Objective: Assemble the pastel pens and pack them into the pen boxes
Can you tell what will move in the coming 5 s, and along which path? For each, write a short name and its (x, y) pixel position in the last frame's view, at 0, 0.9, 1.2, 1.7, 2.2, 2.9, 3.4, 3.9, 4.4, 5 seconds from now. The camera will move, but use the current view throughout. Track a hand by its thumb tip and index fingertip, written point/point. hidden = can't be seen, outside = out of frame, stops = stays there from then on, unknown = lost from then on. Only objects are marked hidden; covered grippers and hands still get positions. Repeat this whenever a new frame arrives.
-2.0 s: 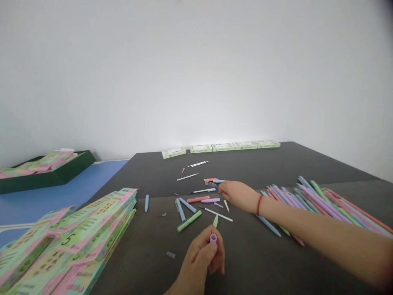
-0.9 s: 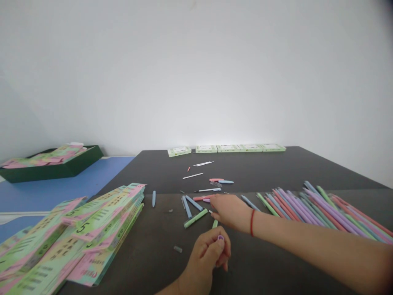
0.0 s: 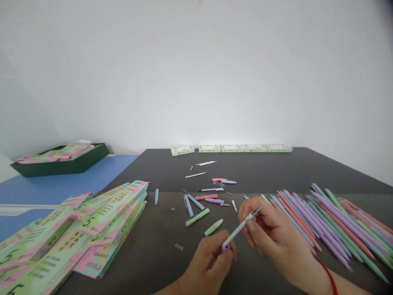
purple pen barrel: (225, 248) (221, 239) (229, 245) hidden hidden hidden hidden (218, 238) (218, 226) (217, 227)
white ink refill: (241, 226) (234, 232) (236, 246) (209, 204) (213, 210) (222, 222) (224, 219) hidden hidden hidden
purple pen tip section: (214, 201) (214, 201) (214, 201) (217, 200) (226, 186) (239, 196) (239, 196) (227, 214) (230, 222) (229, 225)
left hand: (233, 252)/(233, 267) (227, 241)/(232, 253) (233, 260)/(232, 256) (211, 212)/(211, 229) (217, 217)/(219, 233) (227, 228)/(230, 246) (226, 227)/(229, 245) (223, 232)/(227, 239) (214, 230)/(219, 231) (212, 230)/(218, 231)
right hand: (245, 216)/(244, 224) (231, 233)/(230, 238) (229, 249)/(231, 256) (225, 201)/(222, 200) (223, 184)/(225, 197) (242, 196)/(242, 197) (235, 196)/(234, 204) (223, 220)/(224, 224) (226, 225)/(229, 232) (227, 233)/(231, 232)

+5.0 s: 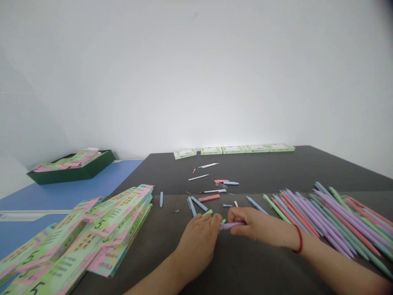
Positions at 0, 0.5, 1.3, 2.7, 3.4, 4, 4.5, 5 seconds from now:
purple pen barrel: (220, 227) (219, 227) (221, 225) (260, 201) (265, 206) stops
purple pen tip section: (232, 225) (229, 228) (227, 226) (272, 212) (289, 233) stops
blue pen barrel: (200, 204) (200, 204) (200, 204) (200, 204) (200, 204) (196, 201) (219, 225) (221, 219)
left hand: (216, 230)/(221, 232) (213, 227)/(219, 230) (216, 225)/(218, 231) (238, 264)/(252, 263) (243, 280)/(250, 272) (246, 284)/(244, 277) (223, 220)/(224, 226) (222, 227)/(224, 234)
right hand: (230, 233)/(235, 232) (227, 224)/(235, 237) (228, 224)/(235, 239) (272, 212)/(277, 214) (275, 208)/(278, 212) (203, 204)/(206, 204) (225, 222)/(228, 228) (216, 184)/(220, 185)

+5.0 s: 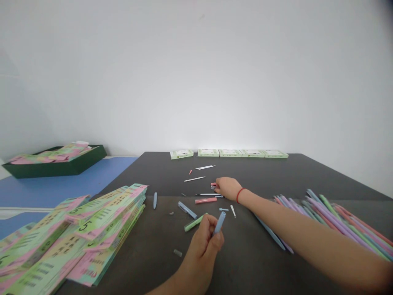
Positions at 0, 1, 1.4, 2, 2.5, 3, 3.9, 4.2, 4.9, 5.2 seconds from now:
blue pen barrel: (219, 224) (221, 224) (222, 227) (226, 231) (232, 226) (226, 229) (235, 247) (247, 267) outside (246, 279)
small pink pen plunger: (214, 186) (246, 215) (242, 223) (239, 231) hidden hidden hidden hidden hidden hidden
left hand: (219, 232)/(221, 239) (219, 229)/(217, 232) (214, 223)/(218, 227) (220, 226)/(220, 240) (217, 220)/(221, 239) (222, 229)/(217, 230) (233, 248)/(235, 254) (251, 284)/(249, 278) outside outside
right hand: (212, 187)/(216, 188) (238, 216)/(239, 220) (230, 226)/(230, 231) (232, 235)/(228, 236) (229, 234)/(227, 228) (225, 232)/(221, 232) (244, 222)/(233, 221) (233, 212)/(231, 213) (207, 226)/(207, 227) (178, 256)/(180, 247)

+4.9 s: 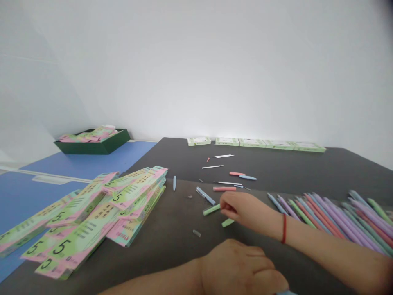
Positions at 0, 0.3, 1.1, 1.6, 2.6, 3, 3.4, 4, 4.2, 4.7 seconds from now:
blue pen barrel: (286, 293) (277, 270) (259, 227) (263, 247) (265, 235) (255, 235) (236, 214) (240, 217) stops
blue pen barrel: (206, 196) (206, 196) (206, 196) (206, 196) (265, 214) (270, 206) (257, 213) (253, 223) (260, 224) (260, 224)
green pen barrel: (212, 210) (212, 210) (212, 210) (212, 210) (212, 210) (212, 210) (212, 210) (212, 210) (214, 207) (218, 202)
green pen tip section: (228, 222) (228, 222) (228, 222) (228, 222) (228, 222) (228, 222) (228, 222) (228, 222) (228, 222) (236, 201)
small clear plastic piece: (196, 233) (195, 230) (256, 212) hidden hidden hidden hidden hidden hidden hidden
left hand: outside/(280, 289) outside (253, 240)/(253, 243) (261, 259)/(262, 256) (253, 247)/(254, 252) (242, 242)/(246, 241) (228, 223)/(232, 216) (262, 267)/(252, 267) (227, 215)/(233, 215) (212, 204)/(218, 205)
right hand: (225, 212)/(225, 213) (196, 234)/(198, 227) (256, 211)/(255, 215) (223, 202)/(225, 201) (267, 214)/(259, 211) (265, 212)/(266, 217) (260, 219)/(256, 218) (254, 226)/(256, 225) (245, 211)/(244, 211) (242, 205)/(241, 206)

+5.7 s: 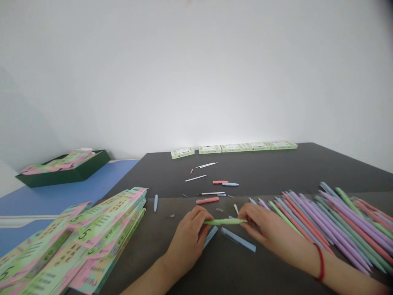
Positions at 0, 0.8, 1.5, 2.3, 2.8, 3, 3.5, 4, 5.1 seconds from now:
blue pen barrel: (211, 236) (211, 236) (211, 236) (211, 236) (211, 236) (211, 236) (211, 236) (211, 236) (209, 217)
blue pen barrel: (238, 239) (238, 239) (238, 239) (238, 239) (238, 239) (238, 239) (238, 239) (238, 239) (240, 221)
green pen barrel: (212, 222) (205, 227) (206, 223) (207, 225) (212, 226) (212, 225) (212, 225) (200, 220) hidden
green pen tip section: (233, 221) (228, 225) (235, 226) (230, 223) (227, 227) (231, 226) (231, 226) (213, 209) (211, 208)
left hand: (208, 224)/(214, 226) (216, 232)/(213, 229) (214, 225)/(210, 222) (210, 227)/(210, 221) (212, 229)/(215, 228) (212, 228)/(215, 228) (212, 227)/(215, 228) (201, 223)/(205, 222) (208, 224)/(211, 220)
right hand: (246, 223)/(245, 228) (237, 226)/(239, 231) (237, 220)/(241, 237) (236, 224)/(240, 230) (233, 225)/(238, 238) (232, 228)/(235, 233) (232, 229)/(237, 235) (237, 226)/(238, 222) (238, 223)/(239, 227)

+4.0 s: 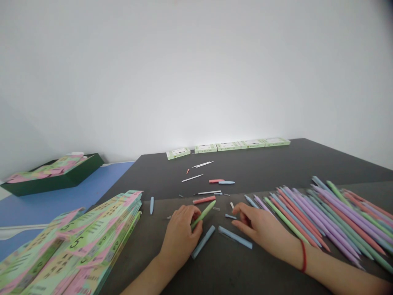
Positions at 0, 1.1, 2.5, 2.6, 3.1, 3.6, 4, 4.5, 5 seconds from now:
blue pen barrel: (203, 242) (203, 217) (198, 219) stops
blue pen barrel: (236, 238) (235, 219) (224, 231) (213, 229) (215, 223) (206, 214) (205, 218) (211, 231) (213, 232)
green pen barrel: (196, 220) hidden (186, 207) stops
blue pen tip section: (227, 183) (227, 183) (227, 183) (227, 183) (224, 183) (229, 212) (228, 220) (237, 234) (237, 232)
left hand: (198, 223)/(202, 222) (205, 224)/(208, 219) (216, 238)/(216, 215) (215, 232)/(215, 220) (210, 228)/(210, 225) (200, 215)/(199, 214) (202, 219)/(201, 218) (204, 234)/(206, 231) (206, 233)/(210, 232)
right hand: (234, 224)/(235, 220) (235, 221)/(235, 225) (227, 238)/(225, 240) (224, 238)/(222, 241) (230, 184)/(229, 186) (237, 214)/(236, 217) (237, 221)/(233, 225) (232, 215)/(230, 217) (221, 191)/(220, 193)

